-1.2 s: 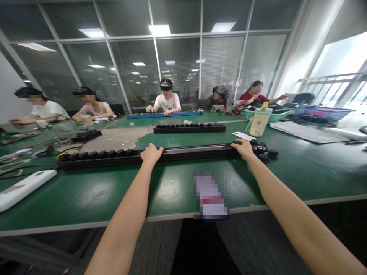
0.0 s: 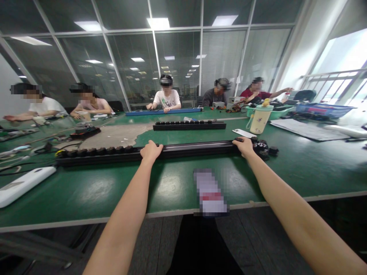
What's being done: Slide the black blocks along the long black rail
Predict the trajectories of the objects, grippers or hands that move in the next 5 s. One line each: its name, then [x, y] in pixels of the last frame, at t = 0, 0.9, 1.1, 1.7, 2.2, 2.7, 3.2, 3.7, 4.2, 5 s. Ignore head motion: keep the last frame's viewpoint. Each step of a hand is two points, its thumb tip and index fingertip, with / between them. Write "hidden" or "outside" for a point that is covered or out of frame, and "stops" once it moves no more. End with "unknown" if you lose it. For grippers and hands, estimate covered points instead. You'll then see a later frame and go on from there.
black round block: [240, 140] [241, 142] [242, 142] [243, 141] [245, 141] [247, 142] [250, 141] stops
right hand: [232, 141]/[235, 140] [235, 141]/[238, 140] [236, 141]/[238, 140] [237, 142]/[239, 140] [239, 141]/[242, 139] [242, 142]/[244, 140] [244, 144]/[244, 144] [245, 142]/[245, 144] [241, 137]/[239, 138] [228, 142]/[226, 140]

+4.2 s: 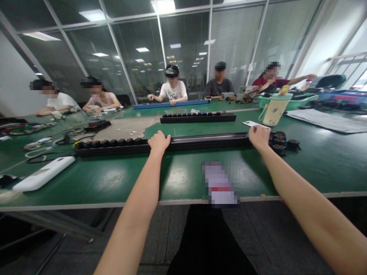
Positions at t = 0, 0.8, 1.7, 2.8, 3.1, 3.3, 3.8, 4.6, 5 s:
left hand: [170, 136]/[161, 136] [168, 139]/[163, 137] [168, 138]/[162, 135] [161, 138]/[161, 137] [161, 142]/[160, 136] stops
right hand: [252, 128]/[250, 130] [238, 134]/[236, 132] stops

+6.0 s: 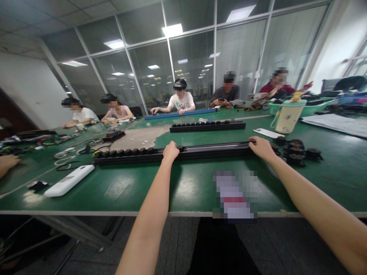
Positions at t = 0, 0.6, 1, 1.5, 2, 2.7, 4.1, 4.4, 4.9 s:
black round block: [181, 149] [182, 149] [183, 149] [183, 149] [183, 149] [184, 148] [187, 148] stops
left hand: [175, 150]/[176, 145] [177, 149]/[178, 145] [176, 149]/[179, 145] [177, 148]/[180, 146] [178, 148]/[181, 146] [178, 148]/[179, 141] [182, 148]/[186, 145] stops

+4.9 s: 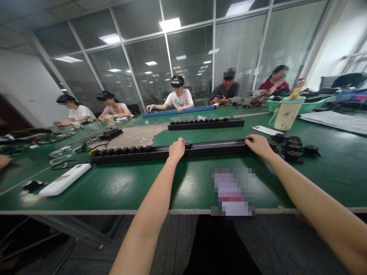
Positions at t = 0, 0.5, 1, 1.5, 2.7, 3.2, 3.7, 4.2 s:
black round block: [188, 145] [188, 145] [189, 145] [190, 145] [192, 145] [193, 145] stops
left hand: [182, 145]/[184, 142] [183, 145]/[184, 142] [184, 145]/[185, 143] [185, 145]/[187, 144] [187, 145]/[190, 143] [188, 145]/[191, 144] [188, 140]/[188, 143] [194, 141]/[193, 145]
right hand: [247, 140]/[244, 139] [247, 140]/[244, 139] [243, 139]/[240, 140] [225, 144]/[222, 145] [219, 146]/[217, 150] [219, 145]/[223, 153] [219, 145]/[222, 153] [218, 146]/[216, 149]

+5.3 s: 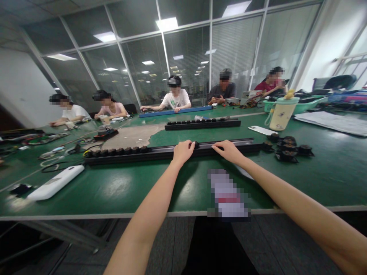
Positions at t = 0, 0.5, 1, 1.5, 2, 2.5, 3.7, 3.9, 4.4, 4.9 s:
black round block: [196, 145] [197, 145] [198, 145] [199, 145] [199, 144] [201, 144] stops
left hand: [194, 143]/[193, 146] [196, 143]/[195, 146] [197, 143]/[195, 146] [197, 143]/[196, 146] [197, 143]/[197, 147] [200, 146]/[199, 145] [200, 146]/[201, 144] stops
right hand: [214, 147]/[211, 149] [213, 147]/[211, 149] [213, 147]/[211, 149] [213, 147]/[211, 149] [213, 147]/[210, 148] [213, 147]/[210, 149] [208, 146]/[204, 140] [206, 147]/[202, 141] [203, 146]/[202, 140] [203, 145]/[202, 140]

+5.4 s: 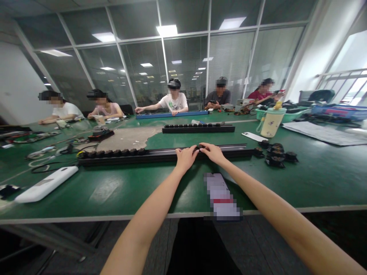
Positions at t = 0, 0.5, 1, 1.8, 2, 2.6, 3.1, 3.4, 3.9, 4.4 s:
black round block: [200, 147] [201, 147] [201, 146] [202, 146] [202, 146] [203, 146] [205, 146] stops
left hand: [198, 150]/[197, 148] [183, 147]/[184, 150] [154, 146]/[153, 145] [152, 150]/[145, 149] [152, 150]/[145, 149] [154, 148]/[148, 147] [152, 150]/[147, 147] stops

